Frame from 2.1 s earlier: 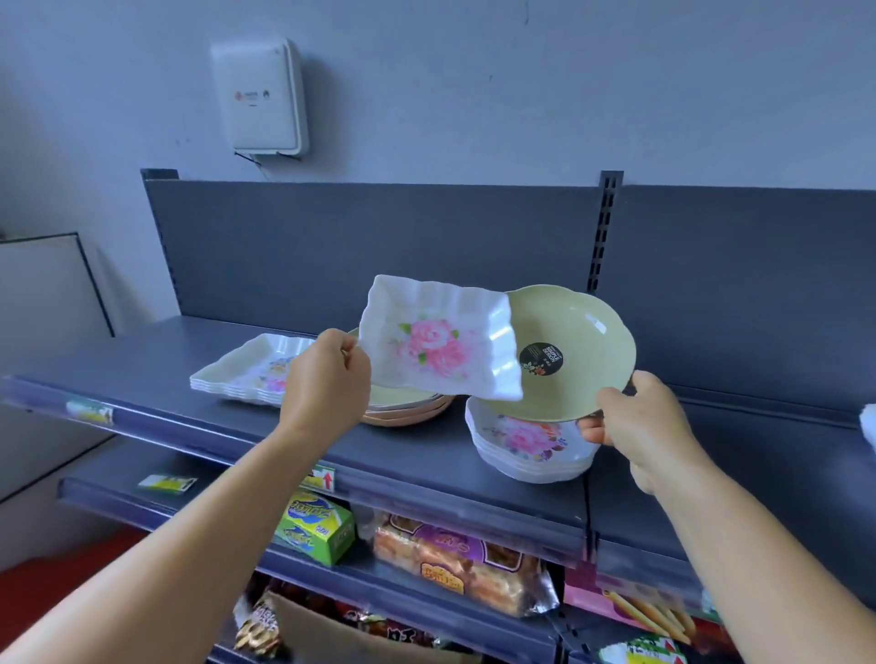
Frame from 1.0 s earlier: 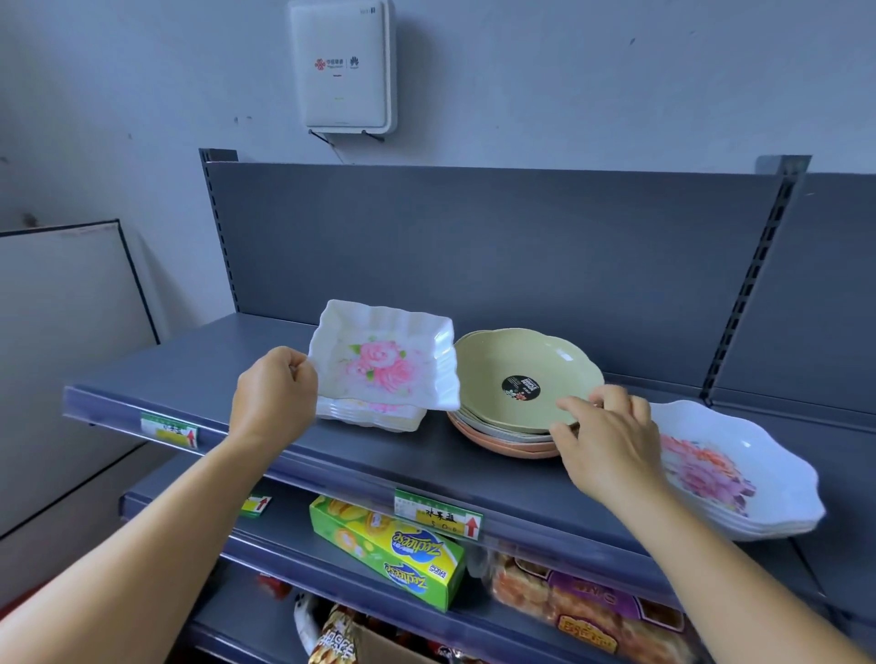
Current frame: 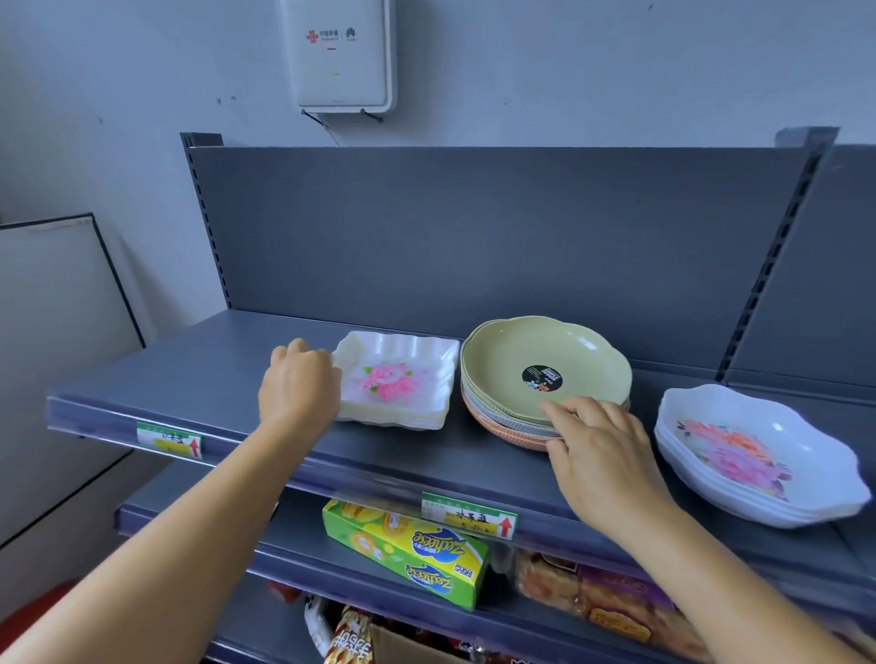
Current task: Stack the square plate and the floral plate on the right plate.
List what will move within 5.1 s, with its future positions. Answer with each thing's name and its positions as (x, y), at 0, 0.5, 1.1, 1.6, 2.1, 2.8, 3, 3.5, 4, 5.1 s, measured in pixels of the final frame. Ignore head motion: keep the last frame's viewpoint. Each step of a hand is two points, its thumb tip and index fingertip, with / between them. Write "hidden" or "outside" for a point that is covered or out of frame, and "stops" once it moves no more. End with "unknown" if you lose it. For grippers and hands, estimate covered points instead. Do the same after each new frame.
square white plate with mixed flowers: hidden hidden outside outside outside outside outside outside (797, 385) (437, 344)
green round plate: hidden hidden outside outside outside outside outside outside outside (548, 366)
left hand: (320, 361)/(318, 382) (599, 429)/(592, 378) outside outside outside outside outside outside (676, 380)/(707, 397) (339, 356)/(351, 369)
right hand: (556, 450)/(547, 416) (668, 466)/(671, 400) outside outside outside outside outside outside outside (607, 387)/(614, 387)

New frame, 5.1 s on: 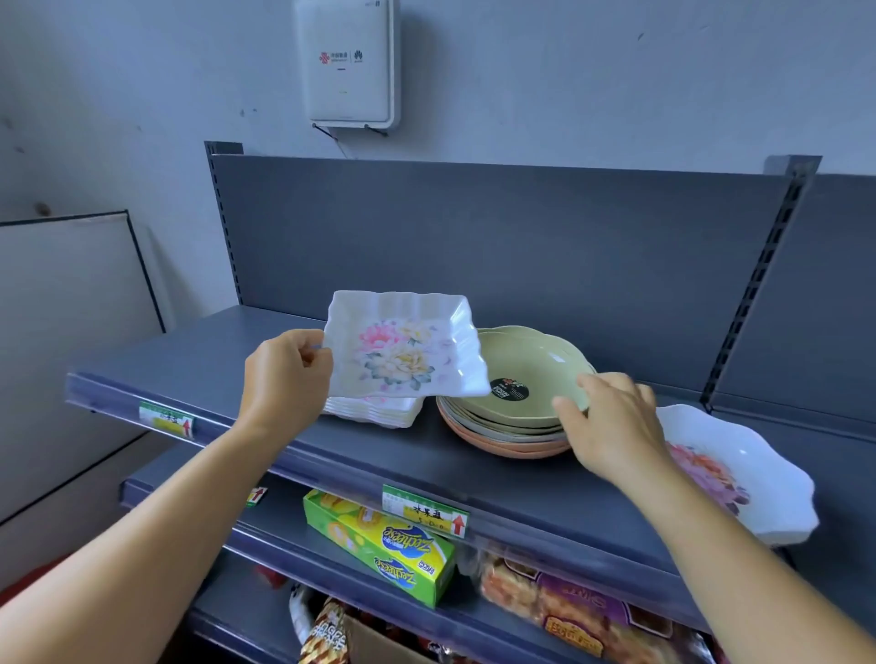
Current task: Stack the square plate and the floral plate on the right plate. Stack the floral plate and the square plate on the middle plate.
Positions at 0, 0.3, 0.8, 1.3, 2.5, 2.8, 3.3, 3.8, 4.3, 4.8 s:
square white plate with mixed flowers: (402, 346) (384, 349) (366, 366) stops
left hand: (311, 351)/(321, 364) (295, 350)/(291, 371) (280, 357)/(280, 359) (312, 361)/(300, 381) outside outside outside outside outside outside
right hand: (565, 398)/(577, 399) (530, 420)/(524, 429) (529, 422)/(514, 419) (528, 443)/(510, 427) outside outside outside outside outside outside

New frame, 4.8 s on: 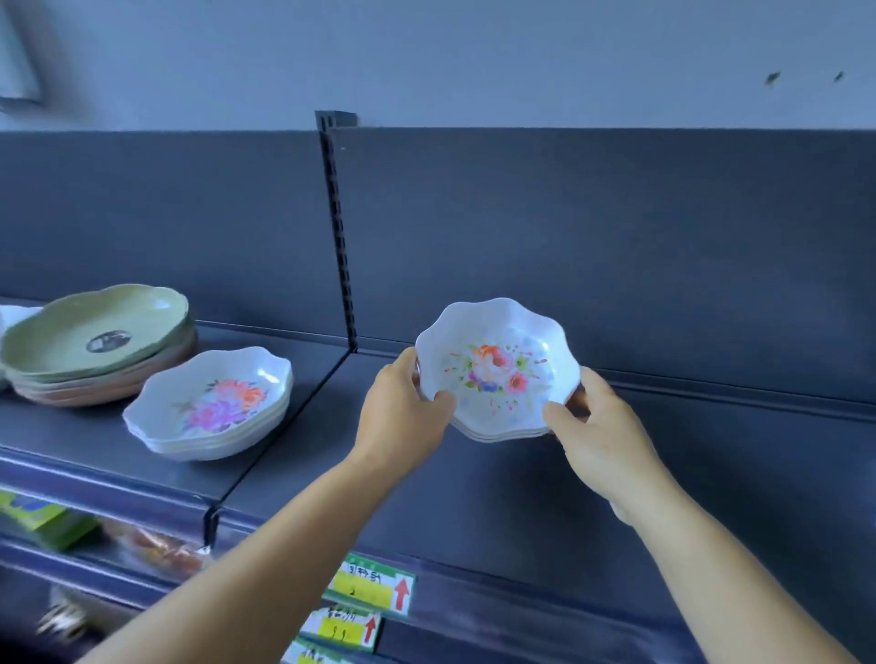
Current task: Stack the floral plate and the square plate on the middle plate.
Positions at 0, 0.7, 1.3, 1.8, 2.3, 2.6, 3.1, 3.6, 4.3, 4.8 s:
stack of scalloped floral dishes: (497, 368) (245, 355) (248, 384) (229, 381) stops
scalloped floral dish: outside outside outside outside outside outside outside outside (805, 520) (666, 484)
square white plate with pink roses: outside outside outside outside outside outside outside outside (798, 576) (671, 549)
left hand: (441, 392)/(447, 370) (135, 381)/(141, 382) (125, 393)/(114, 407) (201, 417)/(214, 371) (443, 480)/(449, 406) (641, 536)/(631, 444) outside outside (692, 473)/(680, 483) (537, 434)/(540, 444)
right hand: (551, 404)/(543, 384) (258, 375)/(261, 363) (231, 390)/(249, 409) (230, 433)/(288, 386) (468, 507)/(516, 440) (665, 557)/(716, 484) outside outside outside (825, 569)/(808, 586)

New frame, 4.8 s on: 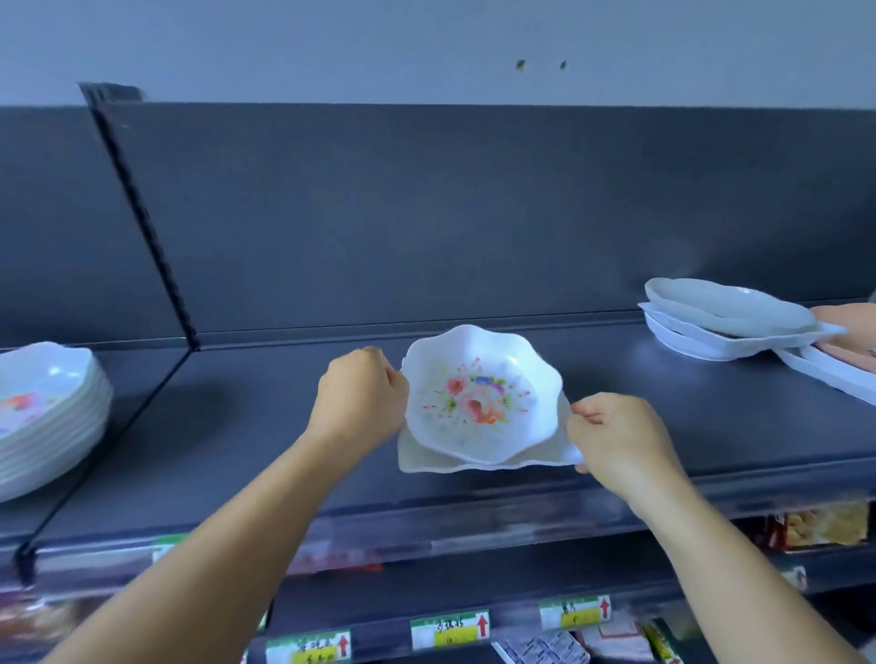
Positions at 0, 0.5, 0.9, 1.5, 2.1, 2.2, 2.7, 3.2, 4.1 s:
scalloped floral dish: (480, 394) (217, 386) outside outside outside (3, 397) (2, 406) stops
square white plate with pink roses: (495, 445) (303, 423) (82, 428) (86, 324) (207, 304) (209, 304) (159, 312) outside outside
left hand: (373, 378)/(374, 385) (47, 388)/(49, 409) outside outside outside outside outside outside outside
right hand: (578, 421)/(573, 437) (353, 402)/(341, 408) (76, 420)/(67, 425) (100, 348)/(70, 340) (227, 330)/(204, 314) (227, 330)/(204, 316) (148, 327)/(142, 328) outside outside

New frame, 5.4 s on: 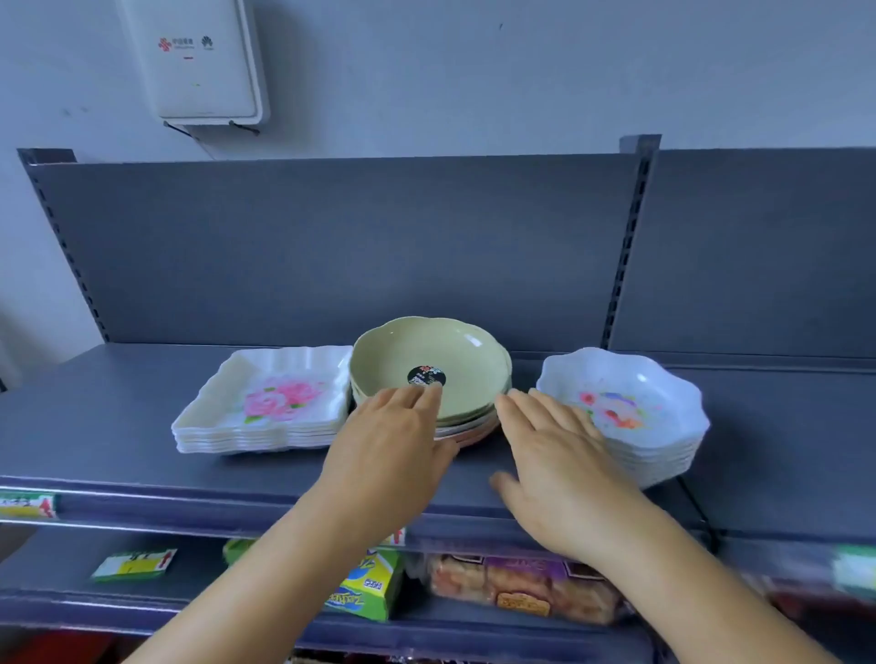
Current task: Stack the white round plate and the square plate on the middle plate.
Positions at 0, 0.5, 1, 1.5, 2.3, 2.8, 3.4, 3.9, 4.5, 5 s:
left hand: (460, 423)/(447, 362) (861, 479)/(815, 395) outside outside outside outside outside outside outside (874, 422)/outside
right hand: (487, 453)/(493, 372) outside outside outside outside outside outside outside outside outside

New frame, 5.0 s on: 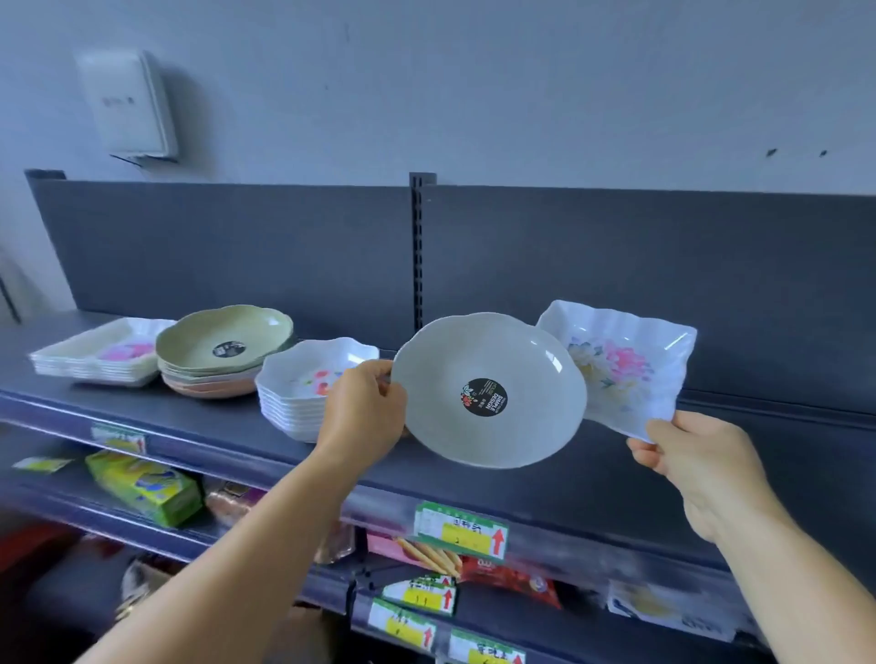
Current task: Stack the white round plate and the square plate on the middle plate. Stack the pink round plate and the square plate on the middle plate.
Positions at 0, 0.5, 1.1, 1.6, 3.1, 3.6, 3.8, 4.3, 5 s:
white round plate with black sticker: (489, 390) (265, 334) (193, 330) (210, 335) (210, 335) (210, 335) (210, 335) (210, 335) hidden
square white plate with mixed flowers: (619, 368) (398, 328) (330, 303) (268, 297) (92, 338) (92, 338) (92, 338) hidden hidden
left hand: (387, 388)/(413, 388) (156, 343)/(190, 345) (121, 337)/(125, 351) (146, 318)/(132, 339) (31, 343)/(29, 353) (112, 370)/(134, 342) (176, 384)/(199, 339) (411, 471)/(431, 402) (814, 541)/(824, 466)
right hand: (656, 437)/(629, 428) (437, 383)/(414, 376) (375, 340)/(355, 331) (310, 316)/(293, 307) (70, 377)/(109, 355) (105, 385)/(144, 332) (173, 405)/(214, 345) (422, 499)/(472, 419) (865, 597)/outside

